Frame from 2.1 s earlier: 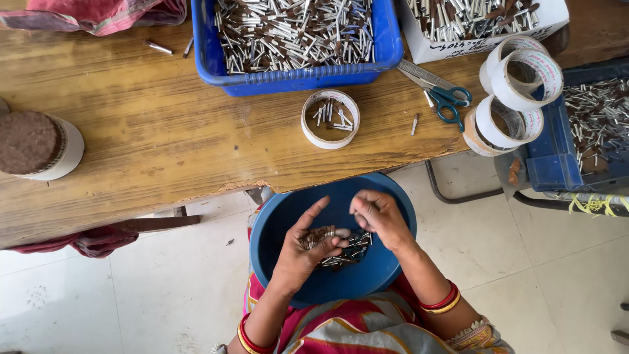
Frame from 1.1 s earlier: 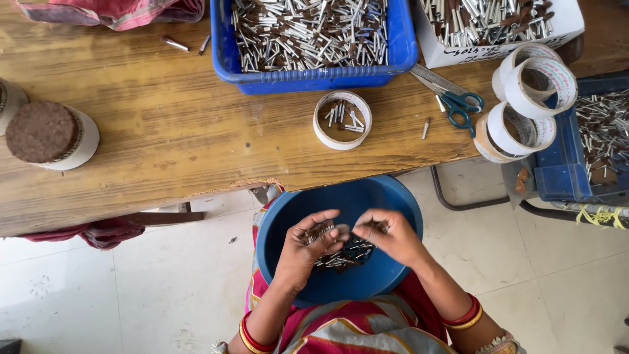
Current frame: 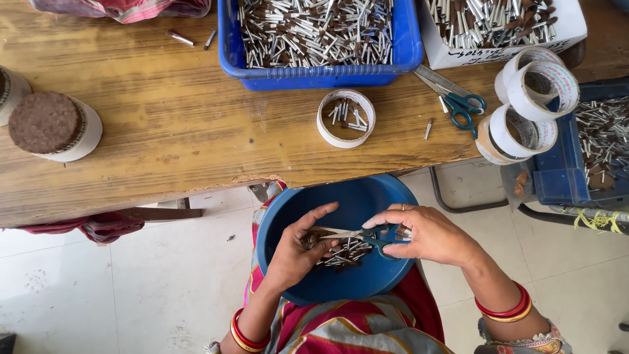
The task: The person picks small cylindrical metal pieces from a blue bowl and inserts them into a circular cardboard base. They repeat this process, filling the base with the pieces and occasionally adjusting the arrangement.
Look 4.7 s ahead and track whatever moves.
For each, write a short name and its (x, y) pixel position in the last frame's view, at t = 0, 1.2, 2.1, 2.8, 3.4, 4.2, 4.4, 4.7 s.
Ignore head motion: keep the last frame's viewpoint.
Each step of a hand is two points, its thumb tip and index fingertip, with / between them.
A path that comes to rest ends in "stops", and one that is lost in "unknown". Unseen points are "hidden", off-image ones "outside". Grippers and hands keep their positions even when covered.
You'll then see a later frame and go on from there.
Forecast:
left hand: (335, 244)/(335, 205) (340, 241)/(333, 201) (331, 228)/(325, 195) (321, 226)/(319, 204) (343, 241)/(321, 198) (338, 241)/(323, 200) stops
right hand: (386, 254)/(364, 223) (349, 216)/(345, 218) (342, 205)/(340, 204) (302, 283)/(273, 254) (348, 228)/(333, 225) (359, 207)/(356, 216) (358, 207)/(355, 214) (360, 200)/(357, 210)

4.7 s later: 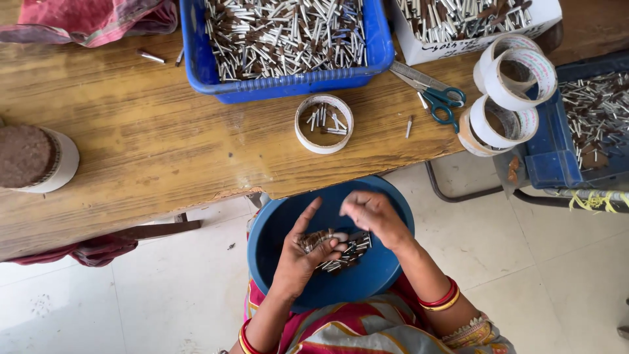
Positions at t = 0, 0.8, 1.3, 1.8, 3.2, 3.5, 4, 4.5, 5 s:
handful of small metal cylinders: (316, 241) (309, 230) (310, 236) (315, 234) (317, 237) (315, 234) (311, 236) (313, 230) (316, 232)
left hand: (333, 243)/(317, 201) (324, 225)/(318, 199) (330, 238)/(312, 196) (333, 238)/(316, 194) (334, 239)/(320, 202) (328, 237)/(312, 197) stops
right hand: (354, 199)/(352, 209) (340, 205)/(339, 199) (329, 226)/(324, 225) (335, 224)/(331, 224) (333, 222)/(331, 224) (340, 210)/(338, 212) (340, 203)/(338, 202) (334, 220)/(332, 218) (344, 195)/(341, 189)

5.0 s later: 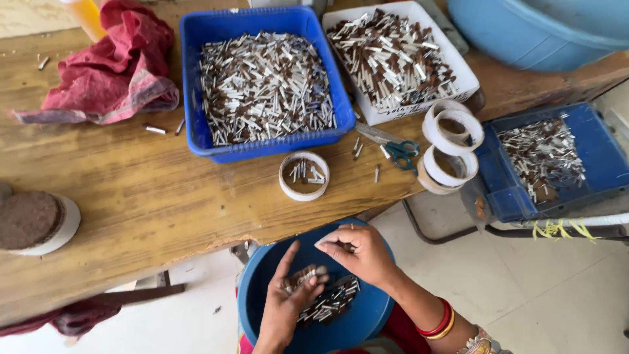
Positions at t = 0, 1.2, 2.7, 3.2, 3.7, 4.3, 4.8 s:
handful of small metal cylinders: (302, 279) (293, 286) hidden hidden hidden (305, 296) (295, 293)
right hand: (324, 238)/(321, 233) (319, 263)/(318, 271) unknown

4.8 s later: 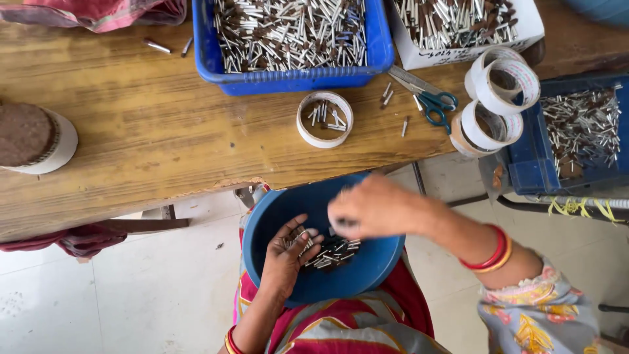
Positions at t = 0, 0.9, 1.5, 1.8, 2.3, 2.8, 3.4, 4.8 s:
handful of small metal cylinders: (298, 242) (309, 240) (309, 242) (310, 245) (289, 238) (292, 226) (308, 234) (310, 236)
left hand: (304, 234)/(303, 218) (325, 241)/(312, 200) (326, 245)/(311, 202) (328, 246)/(317, 203) (283, 217)/(284, 203) (297, 224)/(296, 203) (316, 239)/(300, 196) (320, 239)/(306, 197)
right hand: (340, 230)/(347, 221) (328, 226)/(326, 228) (339, 207)/(339, 218) (324, 223)/(320, 228) (301, 251)/(303, 241) (303, 199)/(300, 191) (343, 196)/(340, 206) (321, 226)/(321, 227)

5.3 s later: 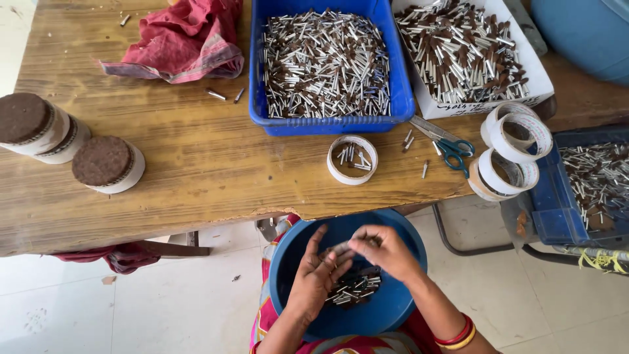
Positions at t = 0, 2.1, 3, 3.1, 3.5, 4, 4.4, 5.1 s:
small cluster of metal cylinders: (353, 157) hidden (348, 175) (349, 180) (349, 172) (325, 162) (315, 168) (355, 254)
left hand: (338, 258)/(328, 228) (345, 201)/(349, 180) (339, 186)/(338, 177) (337, 187)/(334, 182) (332, 171)/(333, 166) (311, 144)/(325, 146) (295, 154)/(311, 148) (340, 220)/(359, 218)
right hand: (353, 245)/(352, 248) outside (358, 179)/(358, 165) (358, 182)/(357, 169) (373, 178)/(372, 172) (349, 159)/(353, 156) (344, 163)/(347, 159) (359, 293)/(338, 232)

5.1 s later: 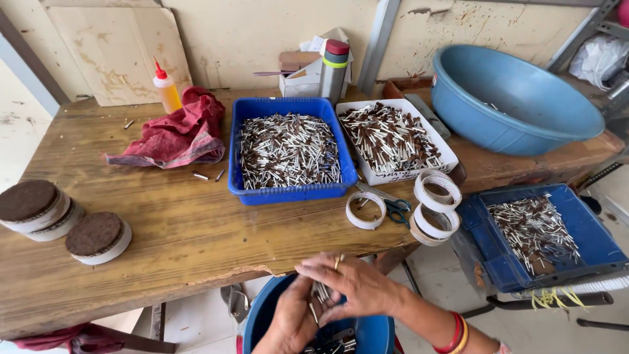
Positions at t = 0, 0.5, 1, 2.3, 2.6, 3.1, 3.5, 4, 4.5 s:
small cluster of metal cylinders: (320, 294) (328, 318) (315, 331) (297, 330) (320, 341) (318, 333) stops
left hand: (308, 268)/(324, 264) (314, 304)/(328, 304) (305, 315)/(311, 309) (300, 321)/(303, 312) (325, 332)/(331, 335) (326, 333)/(326, 311) (331, 335)/(321, 296) (332, 331)/(324, 297) (331, 336)/(323, 305)
right hand: (325, 328)/(302, 272) (325, 330)/(319, 288) (334, 327)/(331, 317) (327, 352)/(323, 346) (328, 324)/(325, 327) (342, 305)/(340, 314) (333, 326)/(332, 329) (331, 319)/(330, 324) (330, 325)/(324, 321)

